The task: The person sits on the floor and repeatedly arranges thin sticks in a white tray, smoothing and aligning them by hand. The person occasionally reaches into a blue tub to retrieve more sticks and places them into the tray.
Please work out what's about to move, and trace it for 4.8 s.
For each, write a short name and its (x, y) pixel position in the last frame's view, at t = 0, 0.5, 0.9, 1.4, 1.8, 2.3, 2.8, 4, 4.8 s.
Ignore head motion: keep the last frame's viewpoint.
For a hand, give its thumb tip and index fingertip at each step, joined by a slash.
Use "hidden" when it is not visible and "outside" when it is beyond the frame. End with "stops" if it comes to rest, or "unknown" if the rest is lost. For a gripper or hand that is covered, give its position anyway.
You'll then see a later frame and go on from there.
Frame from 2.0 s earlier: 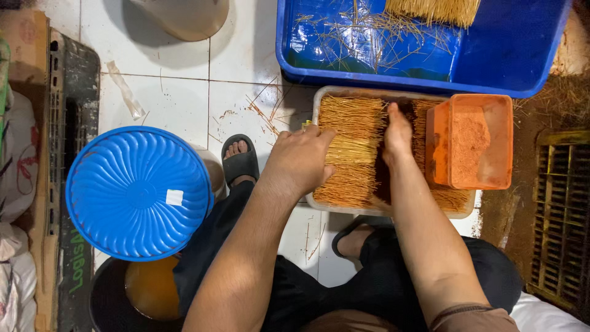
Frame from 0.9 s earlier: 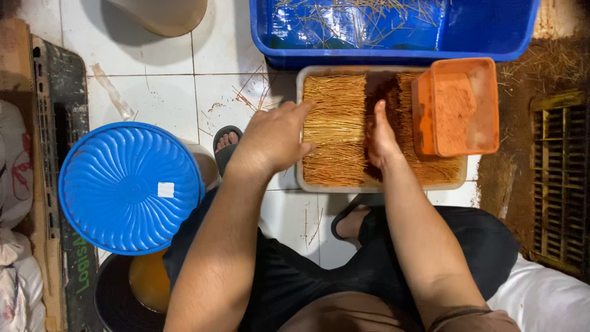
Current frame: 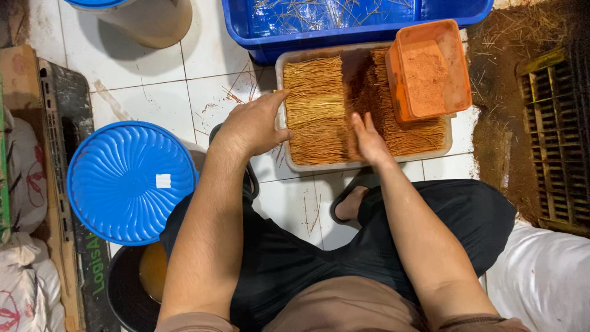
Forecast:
left hand: (289, 139)/(283, 92) (295, 135)/(290, 88) (293, 129)/(288, 85) (289, 124)/(281, 78) (283, 125)/(276, 78) (282, 122)/(275, 78) (284, 122)/(276, 77) (287, 119)/(276, 76) (286, 118)/(278, 75)
right hand: (354, 116)/(363, 111) (411, 79)/(411, 72) (417, 82)/(417, 74) (315, 88)/(314, 93) (317, 79)/(314, 82) (338, 84)/(336, 84) (355, 98)/(353, 96) (418, 95)/(418, 88) (339, 65)/(333, 57)

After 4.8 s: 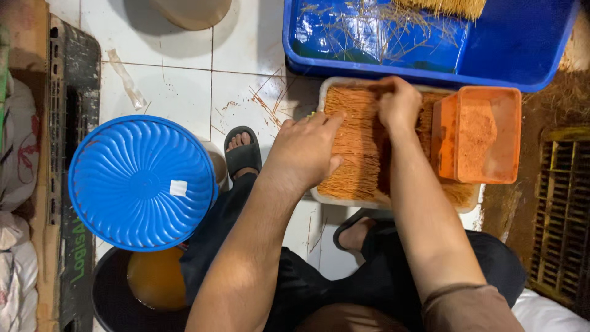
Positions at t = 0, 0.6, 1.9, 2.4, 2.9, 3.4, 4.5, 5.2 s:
bunch of thin orange-yellow sticks: (354, 144) (354, 147) (365, 159) (366, 156) (352, 145) stops
left hand: (338, 161)/(339, 112) (338, 162)/(336, 112) (337, 209)/(335, 182) (347, 232)/(350, 206) (341, 224)/(345, 205) (341, 226)/(347, 206) (341, 230)/(348, 203) (345, 232)/(350, 204)
right hand: (387, 99)/(381, 88) (403, 109)/(393, 115) (384, 161)/(392, 150) (350, 183)/(353, 161) (347, 187)/(344, 159) (355, 185)/(347, 167) (350, 199)/(339, 157) (348, 167)/(346, 155)

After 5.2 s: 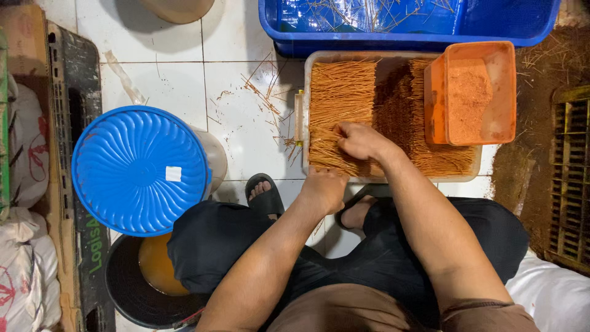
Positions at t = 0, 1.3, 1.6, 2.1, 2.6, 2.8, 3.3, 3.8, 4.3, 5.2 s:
right hand: (340, 142)/(338, 131) (342, 131)/(340, 115) (345, 134)/(347, 110) (346, 134)/(337, 103) (347, 135)/(340, 112) (346, 144)/(338, 113) (350, 137)/(343, 107) (352, 142)/(341, 114) (350, 123)/(342, 103) (338, 118)/(337, 92)

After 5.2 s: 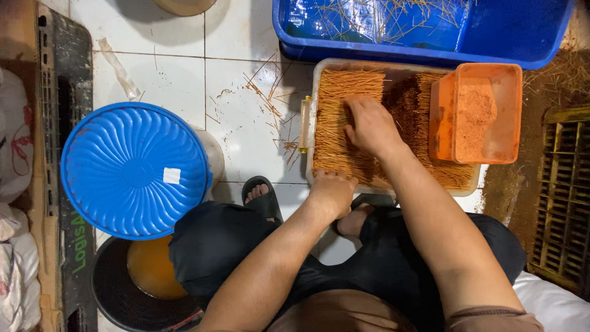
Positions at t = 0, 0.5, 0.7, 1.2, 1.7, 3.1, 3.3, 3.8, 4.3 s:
bunch of thin orange-yellow sticks: (346, 125) (345, 124) (347, 125) (347, 125) (348, 123) (354, 128) (352, 125) (354, 134) (360, 136)
left hand: (343, 207)/(350, 183) (343, 205)/(349, 184) (344, 206)/(350, 183) (345, 206)/(352, 180) (345, 206)/(350, 182) (348, 215)/(348, 184) (349, 215)/(348, 181) (346, 203)/(340, 164) (344, 201)/(337, 171)
right hand: (347, 125)/(347, 99) (349, 132)/(345, 117) (353, 141)/(346, 119) (341, 150)/(341, 117) (358, 111)/(352, 92) (408, 99)/(393, 106) (413, 105)/(399, 113) (411, 133)/(394, 130) (389, 144)/(400, 125)

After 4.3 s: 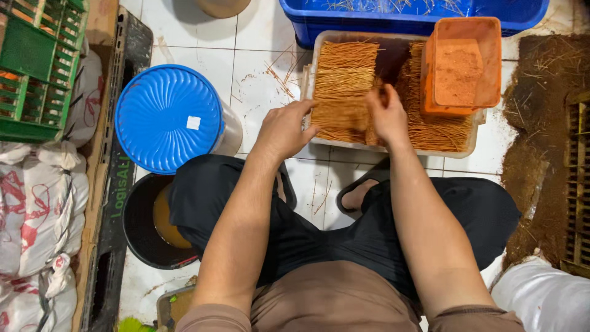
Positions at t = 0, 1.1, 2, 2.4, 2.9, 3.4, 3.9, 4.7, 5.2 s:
left hand: (317, 129)/(312, 104) (329, 152)/(332, 150) (329, 159)/(330, 145) (330, 160)/(330, 145) (329, 159)/(329, 144) (329, 160)/(329, 144) (330, 159)/(330, 144) (330, 158)/(331, 143) (325, 130)/(327, 127)
right hand: (367, 95)/(382, 86) (336, 119)/(335, 108) (335, 126)/(333, 110) (339, 130)/(326, 111) (333, 119)/(332, 102) (342, 113)/(337, 98) (342, 118)/(335, 105) (350, 97)/(348, 92) (345, 82)/(349, 78)

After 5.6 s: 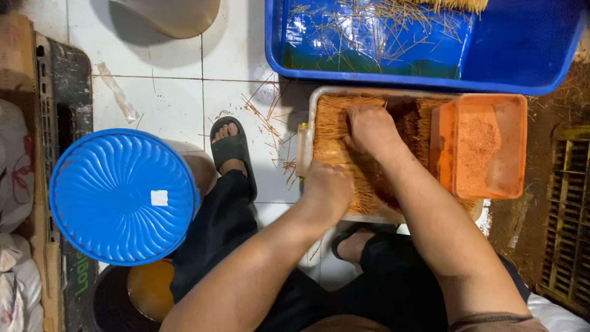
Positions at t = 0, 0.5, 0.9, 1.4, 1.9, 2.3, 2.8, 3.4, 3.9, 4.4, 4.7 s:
right hand: (346, 140)/(356, 114) (353, 134)/(350, 121) (352, 151)/(346, 121) (350, 143)/(347, 118) (354, 148)/(347, 121) (351, 147)/(347, 120) (354, 134)/(355, 93) (355, 153)/(349, 112) (353, 138)/(349, 99) (359, 154)/(346, 114) (362, 136)/(355, 106)

